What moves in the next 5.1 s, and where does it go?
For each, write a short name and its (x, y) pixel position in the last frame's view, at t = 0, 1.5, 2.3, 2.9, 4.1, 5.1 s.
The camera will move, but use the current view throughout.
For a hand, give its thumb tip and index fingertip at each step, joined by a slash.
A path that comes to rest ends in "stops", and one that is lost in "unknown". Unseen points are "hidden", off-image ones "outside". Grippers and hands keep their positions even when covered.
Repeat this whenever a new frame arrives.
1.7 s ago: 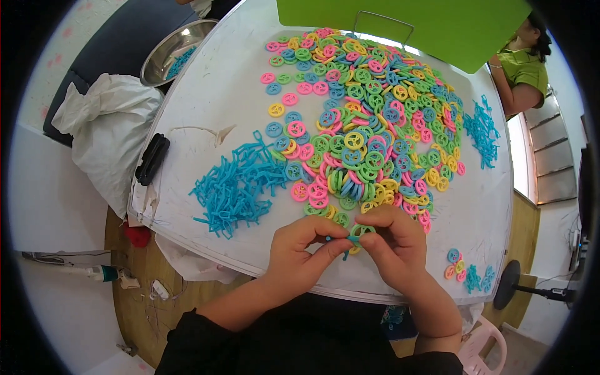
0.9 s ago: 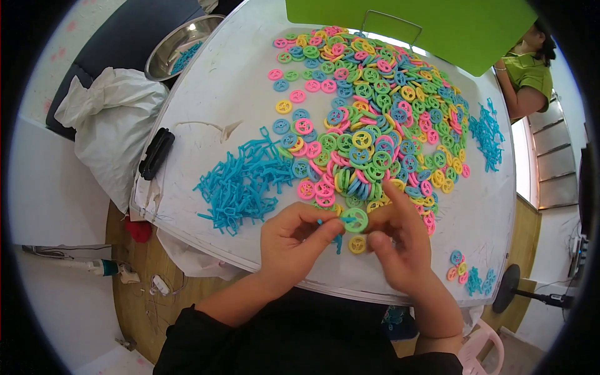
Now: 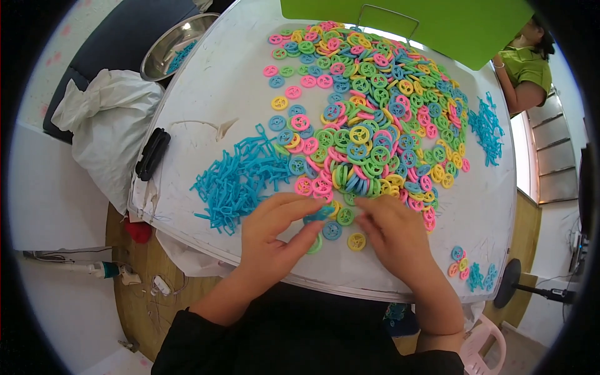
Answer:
blue plastic toy frame: (319, 216) (331, 232) (244, 231) hidden hidden hidden
green plastic wheel: (314, 244) (328, 256) (265, 263) hidden hidden hidden
green plastic wheel: (345, 217) (352, 227) (254, 223) hidden hidden hidden
blue plastic wheel: (332, 231) (332, 231) (332, 231) (329, 233) (332, 232) (360, 228)
left hand: (320, 232)/(319, 212) (339, 244)/(329, 210) (252, 248)/(230, 207) (177, 233)/(168, 224) (247, 197)/(245, 184) (342, 240)/(343, 227)
right hand: (361, 221)/(360, 198) (356, 239)/(350, 212) (376, 221)/(375, 183) (341, 247)/(336, 230) (344, 240)/(335, 227) (363, 227)/(362, 223)

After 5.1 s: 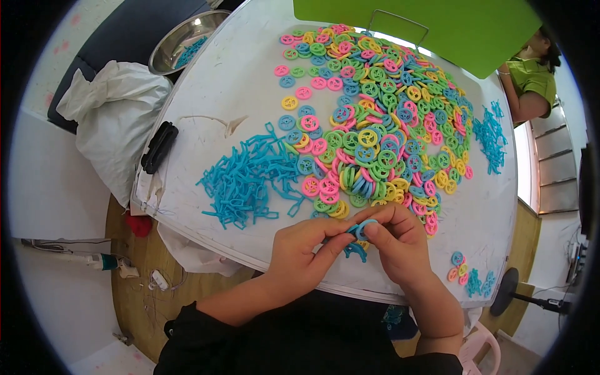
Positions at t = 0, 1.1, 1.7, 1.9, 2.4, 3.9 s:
blue plastic toy frame: (352, 244) (340, 237) (349, 221) (351, 207) (329, 169) (365, 210)
blue plastic wheel: (367, 229) (361, 228) (370, 214) (373, 209) (321, 193) hidden
blue plastic wheel: (320, 216) hidden hidden hidden (317, 219) (377, 208)
left hand: (348, 240)/(349, 228) (339, 235)/(336, 223) (346, 207)/(342, 194) (364, 216)/(366, 179) (321, 166)/(329, 156) (360, 217)/(368, 196)
right hand: (369, 228)/(368, 224) (359, 243)/(359, 212) (360, 245)/(348, 233) (375, 220)/(373, 208) (331, 244)/(329, 228) (379, 205)/(379, 191)

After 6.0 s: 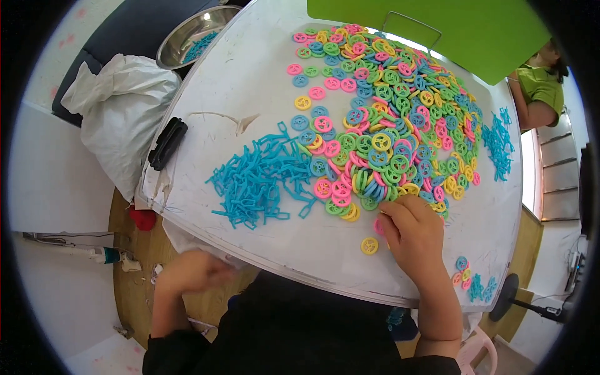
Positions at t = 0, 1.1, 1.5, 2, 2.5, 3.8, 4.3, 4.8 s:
blue plastic toy frame: (304, 200) (322, 213) (329, 218) (346, 191) (352, 197) (368, 224) (361, 228) (362, 214)
yellow plastic wheel: (352, 214) hidden hidden (356, 228) (359, 224) (384, 216) (380, 215) (377, 209)
green plastic wheel: (334, 206) (342, 215) (344, 219) stops
left hand: (231, 279)/(227, 272) (302, 219)/(321, 208) (328, 227)/(334, 214) (353, 200)/(354, 183) (348, 199)/(351, 184) (363, 225)/(366, 214) (361, 223)/(361, 211) (359, 216)/(361, 205)
right hand: (388, 216)/(387, 207) (365, 232)/(362, 215) (364, 231)/(365, 214) (356, 234)/(361, 213) (367, 232)/(366, 218) (386, 219)/(384, 194) (376, 226)/(380, 195) (377, 225)/(378, 194)

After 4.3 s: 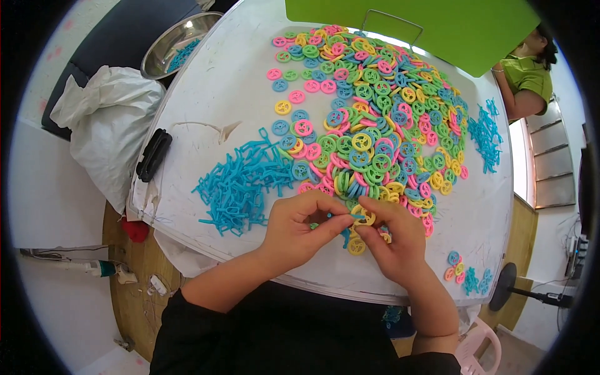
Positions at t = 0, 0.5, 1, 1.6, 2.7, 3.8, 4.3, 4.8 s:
blue plastic toy frame: (345, 230) (346, 216) (341, 226) (327, 196) (348, 208) (348, 222) (157, 309) hidden
yellow plastic wheel: (363, 216) (360, 210) (352, 223) (324, 222) hidden (343, 246) (159, 314) hidden
yellow plastic wheel: hidden (351, 228) (351, 228) (351, 228) (370, 213) (368, 222) (161, 304) hidden
left hand: (345, 225)/(344, 213) (342, 218)/(343, 207) (338, 213)/(336, 199) (338, 209)/(337, 189) (346, 223)/(352, 209) (351, 235)/(349, 209) (167, 302)/(174, 281) (202, 254)/(199, 247)
right hand: (360, 227)/(362, 196) (361, 226)/(360, 195) (356, 248)/(346, 239) (370, 221)/(369, 208) (369, 207)/(368, 208) (372, 225)/(363, 207) (376, 221)/(370, 202) (342, 242)/(334, 222)

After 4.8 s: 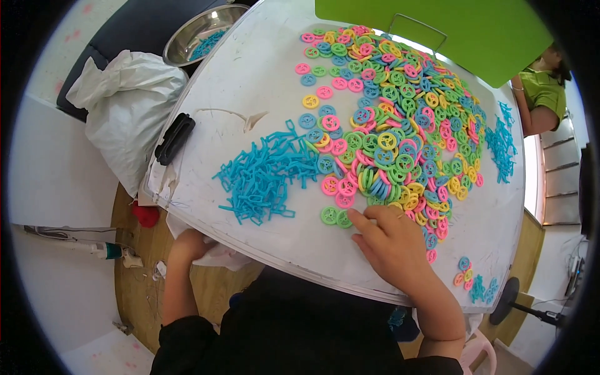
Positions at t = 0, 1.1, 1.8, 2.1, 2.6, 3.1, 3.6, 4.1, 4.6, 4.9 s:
green plastic wheel: (344, 219) (386, 213) (399, 211) (400, 214) (399, 209) (393, 212) (394, 205) (371, 205) (347, 204) (338, 193)
green plastic wheel: (330, 216) (330, 216) (330, 216) (330, 216) (330, 216) (330, 216) (330, 216) (330, 216) (330, 216) (338, 232)
blue plastic toy frame: hidden (359, 207) (381, 216) (383, 223) (380, 220) (374, 220) (375, 213) (376, 202) (350, 174) (338, 162)
left hand: (213, 243)/(211, 236) (348, 202)/(359, 187) (376, 210)/(380, 201) (377, 217)/(384, 208) (376, 219)/(381, 209) (371, 217)/(375, 205) (370, 207)/(372, 198) (368, 203)/(366, 186) (352, 189)/(353, 164) (344, 174)/(338, 153)
right hand: (359, 238)/(354, 217) (387, 218)/(384, 205) (400, 209)/(397, 206) (400, 210)/(397, 206) (399, 209)/(398, 191) (383, 232)/(387, 197) (393, 223)/(396, 188) (377, 234)/(375, 226) (363, 228)/(359, 207) (345, 246)/(338, 223)

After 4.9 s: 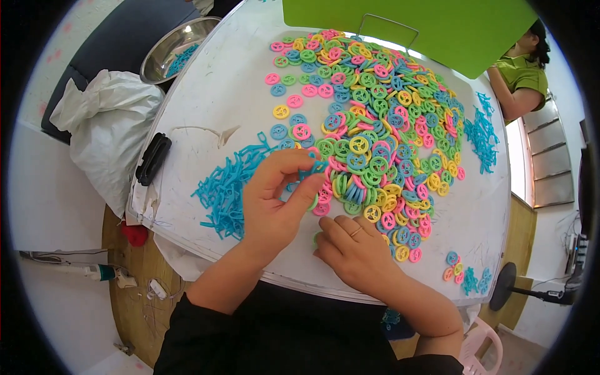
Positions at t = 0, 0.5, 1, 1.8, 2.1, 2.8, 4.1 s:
green plastic wheel: (313, 202) (331, 219) (346, 235) hidden hidden hidden hidden
green plastic wheel: (319, 239) (368, 210) (376, 208) (381, 205) (373, 208) (372, 211) hidden
blue plastic toy frame: (311, 171) (341, 192) (362, 206) (362, 212) (351, 210) (353, 210) hidden
left hand: (318, 182)/(310, 161) (340, 201)/(342, 184) (353, 217)/(358, 203) (356, 225)/(367, 212) (357, 224)/(356, 193) (356, 221)/(358, 197) (222, 271)/(223, 265)
right hand: (328, 252)/(319, 230) (364, 223)/(362, 209) (378, 203)/(376, 203) (384, 201)/(383, 197) (371, 219)/(372, 192) (373, 217)/(367, 198) (365, 251)/(360, 233)

